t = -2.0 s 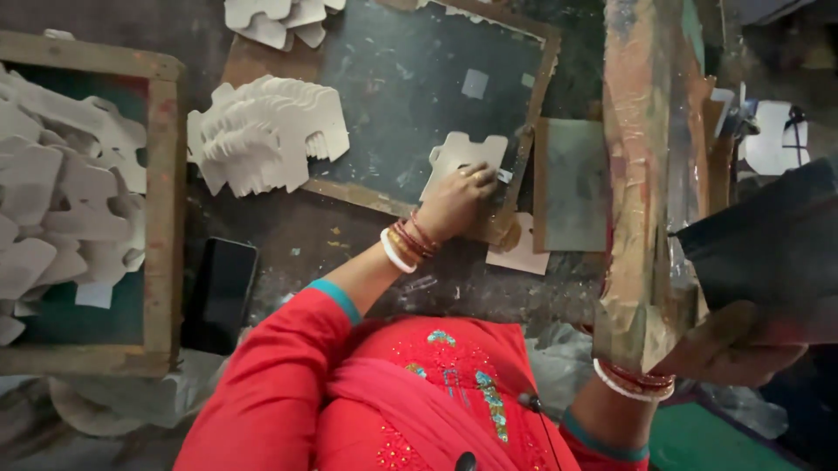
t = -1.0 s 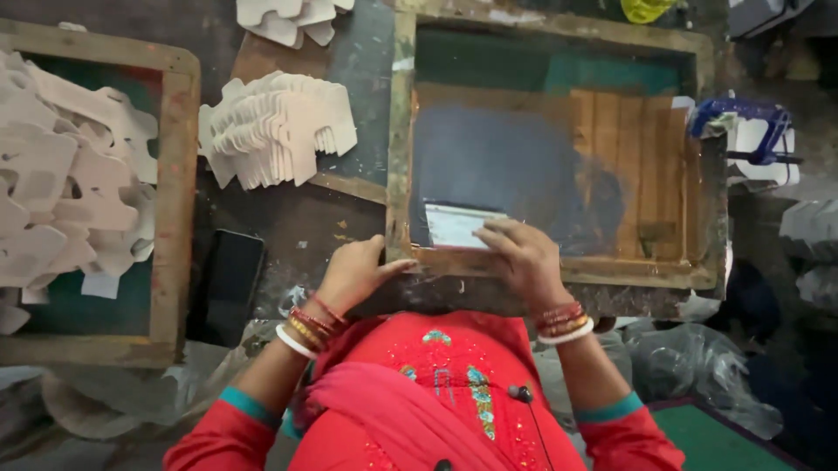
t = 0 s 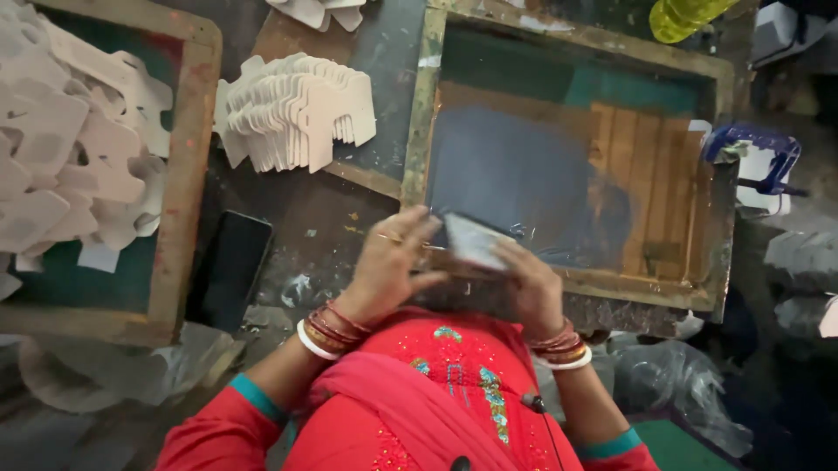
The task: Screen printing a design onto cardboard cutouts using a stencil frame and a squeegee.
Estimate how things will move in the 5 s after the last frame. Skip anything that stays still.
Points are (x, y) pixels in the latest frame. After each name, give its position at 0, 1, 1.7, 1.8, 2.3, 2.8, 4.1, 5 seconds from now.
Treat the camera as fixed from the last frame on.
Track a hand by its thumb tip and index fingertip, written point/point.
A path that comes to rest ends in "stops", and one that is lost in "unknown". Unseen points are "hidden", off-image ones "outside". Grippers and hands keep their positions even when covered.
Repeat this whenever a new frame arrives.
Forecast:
wooden screen printing frame: (571, 154) (656, 119) (661, 144) (660, 152) (672, 180) (682, 172) (583, 168) (585, 152)
squeegee: (478, 243) (747, 251) (755, 255) (761, 260) (768, 277) (782, 274) (550, 221) (487, 203)
white cardboard cutout: hidden hidden (443, 167) (461, 156) (482, 174) (486, 173) hidden hidden
left hand: (438, 271)/(437, 228) (414, 85)/(403, 77) (453, 195)/(466, 179) (473, 188)/(489, 173) (494, 216)/(509, 207) (494, 208)/(509, 202) (424, 281)/(399, 257) (456, 208)/(461, 205)
right hand: (509, 273)/(493, 249) (705, 294)/(741, 295) (723, 306)/(764, 310) (732, 313)/(767, 314) (745, 327)/(795, 338) (752, 316)/(799, 318) (550, 259)/(556, 242) (508, 225)/(492, 206)

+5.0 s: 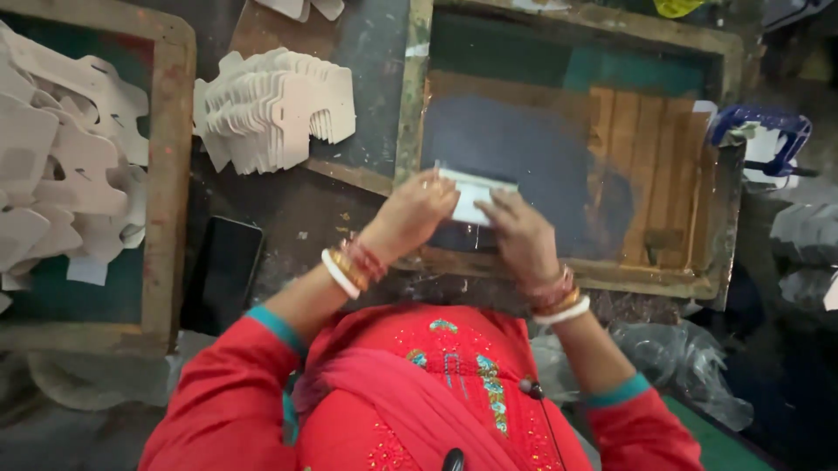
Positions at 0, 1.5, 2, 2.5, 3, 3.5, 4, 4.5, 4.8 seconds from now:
wooden screen printing frame: (571, 141) (670, 118) (659, 129) (677, 141) (607, 136) (556, 130) (545, 124) (545, 124) (552, 141)
squeegee: (474, 198) (764, 255) (762, 237) (781, 245) (601, 247) (479, 219) (463, 125) (451, 227) (520, 211)
white cardboard cutout: hidden (324, 110) (411, 156) (473, 153) (454, 172) hidden hidden hidden hidden
left hand: (443, 204)/(448, 200) (373, 115)/(356, 88) (422, 182)/(434, 165) (483, 191)/(501, 178) (450, 251)/(462, 248) (403, 245)/(368, 222) (449, 142)/(439, 136) (421, 253)/(426, 223) (400, 212)/(377, 182)
right hand: (496, 219)/(480, 200) (737, 294)/(781, 295) (724, 279)/(759, 277) (749, 290)/(784, 292) (608, 261)/(617, 252) (519, 236)/(507, 217) (488, 148)/(472, 127) (479, 251)/(465, 232) (530, 241)/(538, 227)

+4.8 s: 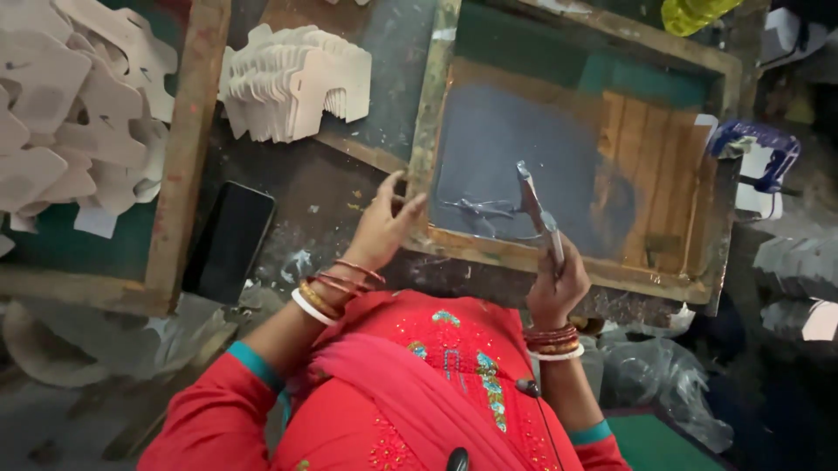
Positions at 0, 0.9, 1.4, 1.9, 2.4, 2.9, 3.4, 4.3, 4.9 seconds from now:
wooden screen printing frame: (579, 150) (665, 126) (674, 133) (673, 155) (626, 130) (577, 130) (577, 128) (583, 144) (659, 124)
squeegee: (540, 216) (767, 259) (773, 257) (784, 259) (644, 237) (484, 214) (497, 125) (542, 225) (746, 239)
white cardboard cutout: (330, 81) (334, 87) (427, 156) (490, 155) (479, 159) hidden hidden hidden (484, 141)
left hand: (422, 205)/(401, 173) (383, 93)/(365, 60) (427, 182)/(446, 163) (491, 194)/(513, 179) (462, 241)/(474, 235) (430, 214)/(396, 192) (474, 141)/(471, 140) (423, 194)/(411, 158) (469, 105)/(462, 95)
right hand: (546, 247)/(555, 234) (724, 296)/(756, 294) (733, 296)/(761, 300) (745, 302)/(784, 306) (645, 261)/(659, 253) (523, 232)/(513, 211) (521, 159)/(504, 134) (552, 249)/(562, 233) (707, 284)/(728, 282)

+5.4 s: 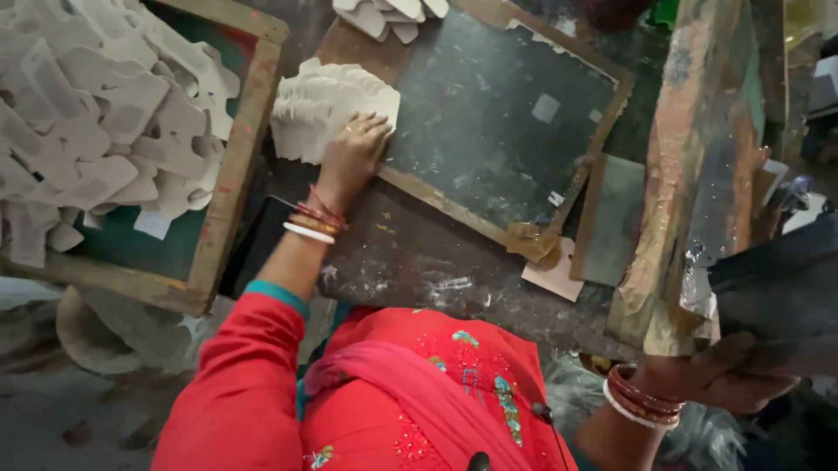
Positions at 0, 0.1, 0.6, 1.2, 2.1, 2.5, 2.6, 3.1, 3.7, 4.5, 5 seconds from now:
wooden screen printing frame: (700, 177) (702, 181) (725, 194) (652, 168) (604, 174) (604, 174) (607, 184) (678, 161) (697, 158) (707, 178) (703, 190)
squeegee: (779, 294) (785, 302) (814, 292) (669, 267) (516, 190) (504, 253) (541, 245) (745, 280) (786, 306) (807, 307) (811, 308)
white cardboard cutout: (367, 115) (406, 150) (520, 174) (510, 187) (510, 187) (510, 187) (510, 187) (510, 187) hidden hidden hidden
white cardboard cutout: hidden hidden hidden hidden hidden hidden hidden (356, 111) (351, 110) (452, 174) (516, 178)
left hand: (386, 148)/(392, 131) (419, 178)/(428, 166) (521, 218)/(540, 208) (492, 262)/(499, 260) (493, 210)/(491, 198) (479, 275)/(473, 231) (464, 242)/(444, 201) (504, 159)/(507, 146) (399, 120)/(382, 95) (447, 204)/(460, 195) (525, 217)/(537, 212)
right hand: (750, 338)/(798, 335) (755, 337)/(801, 335) (780, 334)/(826, 336) (657, 292)/(659, 297) (538, 219)/(521, 192) (525, 287)/(518, 262) (547, 279)/(547, 259) (694, 315)/(732, 305) (735, 336)/(797, 349) (758, 345)/(799, 351) (769, 340)/(815, 352)

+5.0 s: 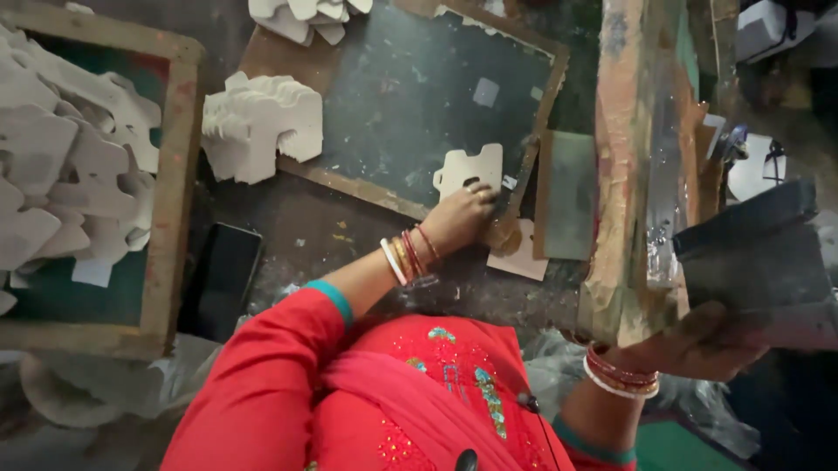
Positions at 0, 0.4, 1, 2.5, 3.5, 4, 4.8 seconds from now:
wooden screen printing frame: (648, 164) (657, 166) (658, 169) (557, 146) (556, 155) (627, 141) (654, 138)
squeegee: (757, 268) (762, 263) (763, 262) (481, 141) (530, 240) (723, 255) (738, 273)
white cardboard cutout: (469, 174) (473, 157) (478, 179) hidden hidden (463, 187) hidden
left hand: (485, 211)/(496, 205) (492, 186)/(500, 183) (488, 217)/(500, 209) (452, 144)/(454, 142) (398, 227)/(390, 204) (459, 158)/(450, 152) (352, 164)/(350, 150)
right hand: (722, 305)/(766, 310) (729, 304)/(783, 308) (722, 298)/(758, 293) (507, 164)/(492, 141) (543, 271)/(550, 259) (687, 296)/(730, 296) (717, 307)/(748, 308)

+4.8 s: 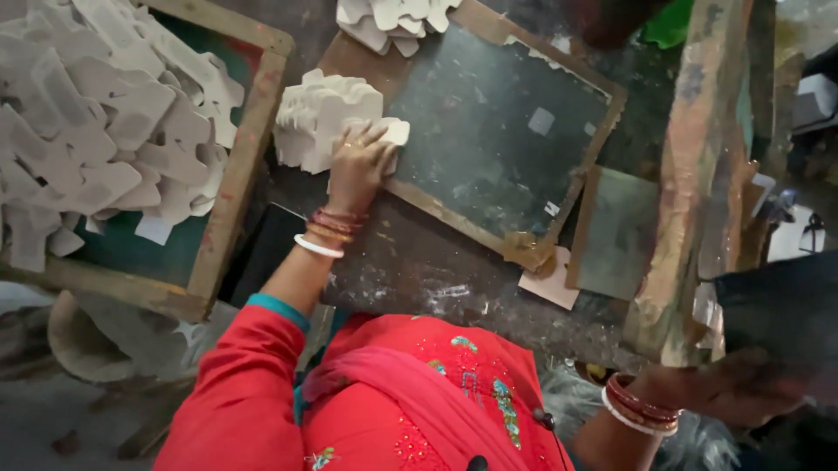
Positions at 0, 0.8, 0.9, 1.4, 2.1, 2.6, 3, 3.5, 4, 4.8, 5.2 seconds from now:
wooden screen printing frame: (707, 183) (701, 204) (700, 207) (706, 206) (606, 191) (604, 187) (604, 187) (601, 194) (671, 186) (678, 174) (692, 202)
squeegee: (783, 327) (808, 311) (805, 307) (805, 302) (570, 253) (533, 174) (500, 243) (560, 257) (750, 302) (752, 319) (787, 308)
white cardboard cutout: (373, 141) (516, 188) (517, 184) (517, 190) hidden hidden hidden hidden (511, 193) hidden hidden
white cardboard cutout: hidden (369, 136) (369, 136) (369, 136) (369, 136) (369, 136) (369, 136) (369, 136) (369, 136) (410, 181) (512, 172)
left hand: (403, 167)/(402, 154) (514, 221)/(536, 214) (518, 220)/(534, 215) (521, 225)/(539, 222) (437, 286)/(411, 252) (518, 182)/(511, 172) (478, 252)/(489, 242) (443, 220)/(429, 203) (507, 168)/(499, 154) (421, 213)/(432, 199) (518, 204)/(533, 195)
right hand: (757, 358)/(788, 363) (763, 344)/(799, 352) (768, 342)/(809, 352) (767, 335)/(810, 334) (587, 284)/(582, 260) (553, 194)/(543, 171) (523, 270)/(510, 248) (568, 286)/(575, 273) (714, 332)/(756, 332) (714, 353)/(733, 361) (745, 341)/(792, 349)

